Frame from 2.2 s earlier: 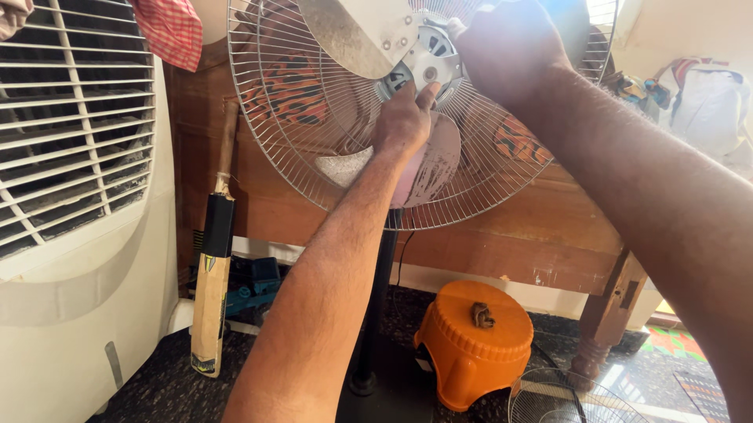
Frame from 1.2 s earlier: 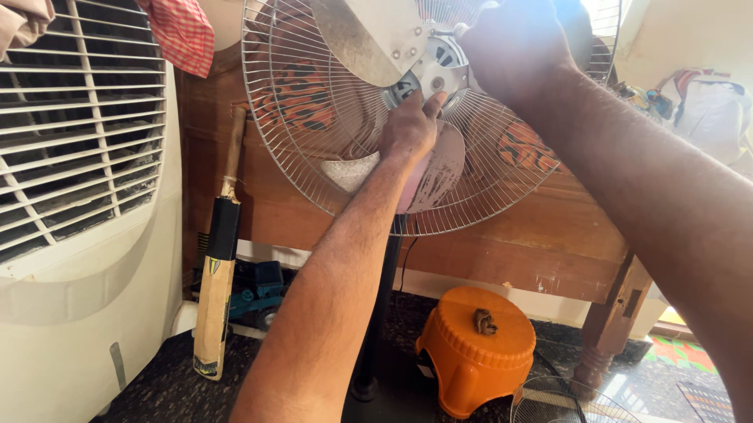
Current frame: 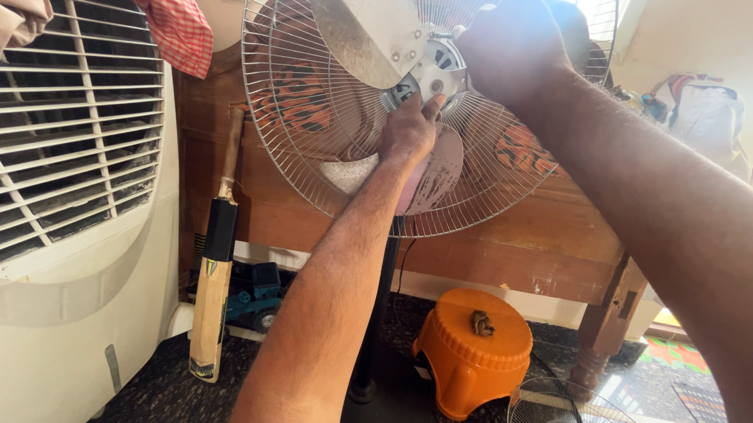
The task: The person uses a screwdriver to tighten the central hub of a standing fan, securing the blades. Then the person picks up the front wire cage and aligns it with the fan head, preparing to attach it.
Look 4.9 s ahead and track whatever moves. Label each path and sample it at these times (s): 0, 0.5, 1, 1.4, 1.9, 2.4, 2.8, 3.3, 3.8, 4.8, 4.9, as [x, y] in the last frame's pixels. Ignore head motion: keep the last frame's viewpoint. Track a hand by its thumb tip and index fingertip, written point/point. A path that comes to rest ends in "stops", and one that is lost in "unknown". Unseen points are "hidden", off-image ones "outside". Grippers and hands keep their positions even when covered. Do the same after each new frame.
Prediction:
blue-handled screwdriver: [455, 38] [454, 36] [453, 38] [453, 40] [458, 40] [462, 39] [461, 40] [470, 39] [496, 33] [532, 60] [537, 70]
left hand: [441, 99]/[428, 105] [440, 95]/[429, 108] [438, 96]/[428, 109] [439, 96]/[429, 110] [442, 97]/[431, 111] [442, 99]/[429, 106] [441, 99]/[429, 106] [441, 101]/[431, 107] [439, 107]/[427, 108] [447, 128]/[425, 134] [440, 158]/[406, 142]
right hand: [481, 51]/[484, 52] [474, 59]/[483, 60] [481, 64]/[486, 67] [481, 64]/[484, 60] [474, 46]/[488, 50] [483, 62]/[476, 50] [487, 59]/[474, 48] [495, 54]/[475, 34] [527, 49]/[505, 36] [553, 75]/[506, 43] [552, 87]/[510, 55]

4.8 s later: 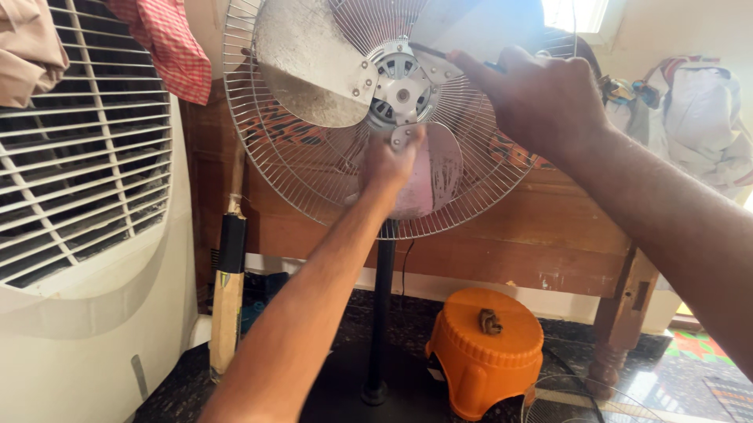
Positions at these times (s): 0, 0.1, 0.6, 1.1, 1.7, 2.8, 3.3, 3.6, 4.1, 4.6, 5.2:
blue-handled screwdriver: [485, 66] [491, 74] [496, 99] [510, 98] [482, 102] [475, 99] [473, 101] [476, 102] [477, 99] stops
three-blade metal fan rotor: [404, 95] [405, 96] [410, 93] [409, 94] [412, 93] [413, 93] [414, 93] stops
left hand: [423, 134]/[404, 141] [418, 162]/[386, 149] [424, 96]/[398, 53] [419, 92]/[406, 79] [428, 97]/[418, 76] [426, 94]/[415, 71] [428, 93]/[417, 72] [430, 93]/[419, 70] [426, 93]/[420, 71] [431, 90]/[421, 68] [430, 92]/[417, 74]
right hand: [506, 78]/[458, 52] [508, 90]/[464, 63] [501, 118]/[466, 90] [519, 111]/[489, 92] [484, 111]/[468, 100] [480, 111]/[467, 99] [480, 112]/[466, 99] [479, 111]/[464, 96] [482, 112]/[467, 96] [479, 109]/[469, 97] [483, 105]/[469, 94]

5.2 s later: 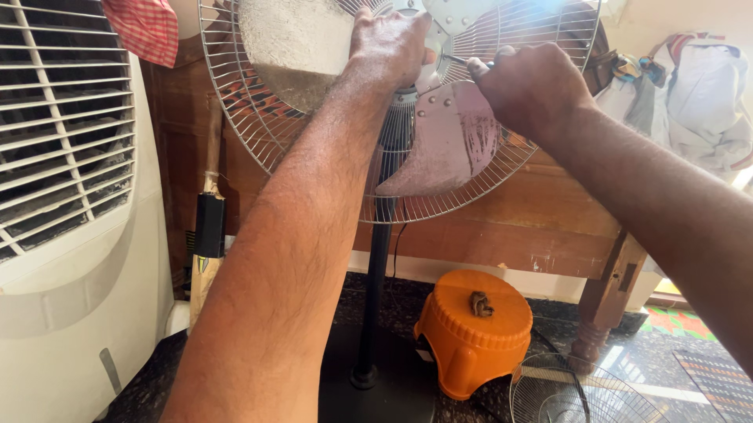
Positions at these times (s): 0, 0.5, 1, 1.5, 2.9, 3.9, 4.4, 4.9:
blue-handled screwdriver: [487, 66] [482, 67] [484, 66] [481, 65] [535, 106] [578, 208] [536, 232] [514, 292]
three-blade metal fan rotor: [418, 58] [418, 59] [417, 59] [415, 58] [405, 57] [404, 173] stops
left hand: [432, 61]/[418, 39] [431, 59]/[420, 34] [429, 60]/[419, 31] [429, 60]/[414, 36] [429, 71]/[415, 19] [544, 243]/[567, 215] [500, 278]/[514, 251] [476, 334]/[481, 306]
right hand: [492, 77]/[477, 65] [483, 78]/[482, 74] [485, 79]/[488, 79] [488, 74]/[480, 69] [529, 122]/[519, 90] [571, 224]/[577, 192] [536, 251]/[539, 227] [517, 306]/[520, 292]

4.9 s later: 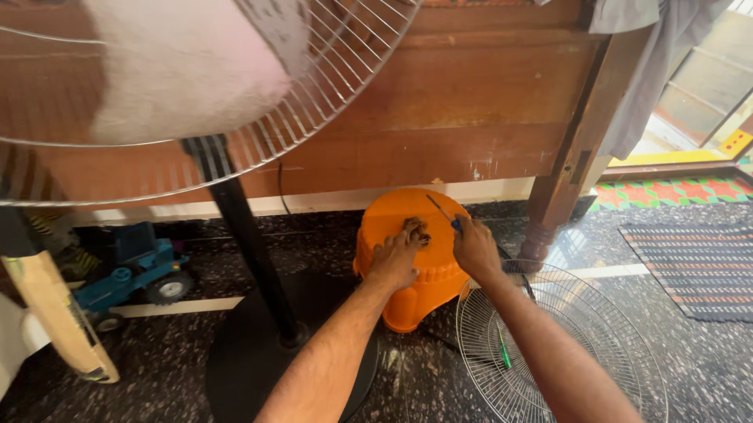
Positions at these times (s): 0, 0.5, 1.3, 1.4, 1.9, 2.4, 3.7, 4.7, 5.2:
blue-handled screwdriver: [449, 219] [438, 225] [429, 226] [432, 231] [443, 247] stops
round front wire fan cage: [553, 350] [553, 350] [553, 350] [553, 350] [553, 350] [543, 347] [591, 345] outside outside
small green screwdriver: [504, 351] [504, 351] [504, 351] [504, 351] [504, 351] [503, 331] [551, 335] outside outside
left hand: [413, 274]/[416, 239] [430, 257]/[418, 225] [433, 260]/[424, 231] [434, 260]/[424, 230] [479, 283]/[476, 270] [471, 346]/[455, 335] [489, 355]/[478, 328] [527, 314]/[514, 261] [581, 342]/[569, 247]
right hand: [457, 232]/[460, 213] [444, 237]/[444, 222] [433, 239]/[436, 224] [436, 242]/[441, 224] [493, 259]/[498, 243] [491, 338]/[497, 323] [552, 354]/[547, 331] outside/[741, 224] unknown

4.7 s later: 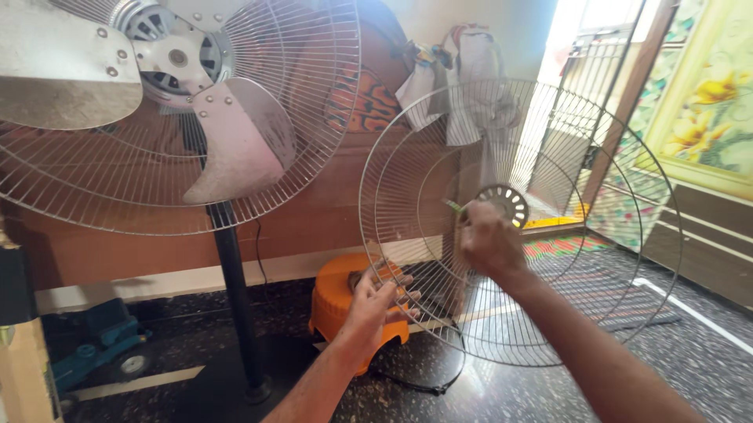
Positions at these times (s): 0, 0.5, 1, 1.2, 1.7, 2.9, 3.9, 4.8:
round front wire fan cage: [501, 208] [528, 162] [492, 100] [399, 79] [121, 16] outside outside outside
small green screwdriver: [459, 210] [587, 144] [727, 71] [625, 66] [405, 55] [292, 54] [197, 141] [394, 113]
left hand: [392, 284]/[385, 261] [396, 270]/[389, 233] [325, 257]/[312, 206] [226, 244]/[202, 186] outside outside outside outside
right hand: [468, 223]/[466, 219] [711, 134]/[720, 111] [694, 93]/[716, 85] [594, 85]/[615, 77] [390, 80]/[404, 72] [334, 80]/[333, 75] [254, 158]/[252, 158] [397, 68]/[378, 57]

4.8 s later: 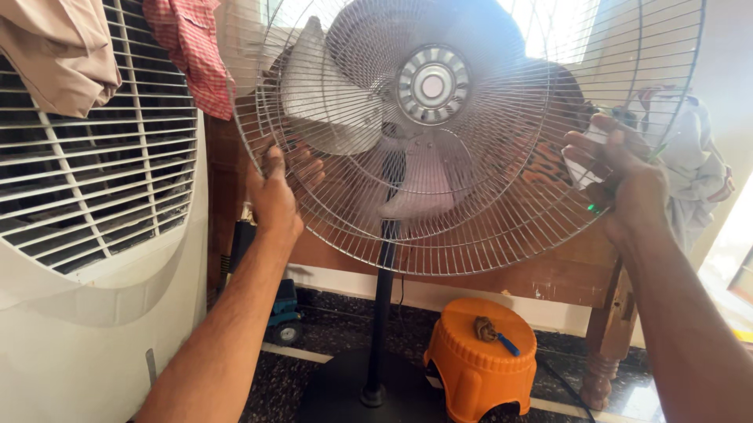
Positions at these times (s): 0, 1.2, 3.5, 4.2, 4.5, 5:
round front wire fan cage: [432, 86] [507, 73] [752, 21] [475, 39] [451, 74] [423, 86]
small green screwdriver: [624, 180] [699, 200] hidden [595, 267] [553, 249] [538, 220]
left hand: [274, 151]/[275, 140] [365, 121]/[297, 76] unknown
right hand: [616, 133]/[595, 121] [686, 164]/[673, 151] [751, 206]/outside [598, 220]/[577, 216] [543, 214]/[549, 193] [541, 183]/[527, 181]

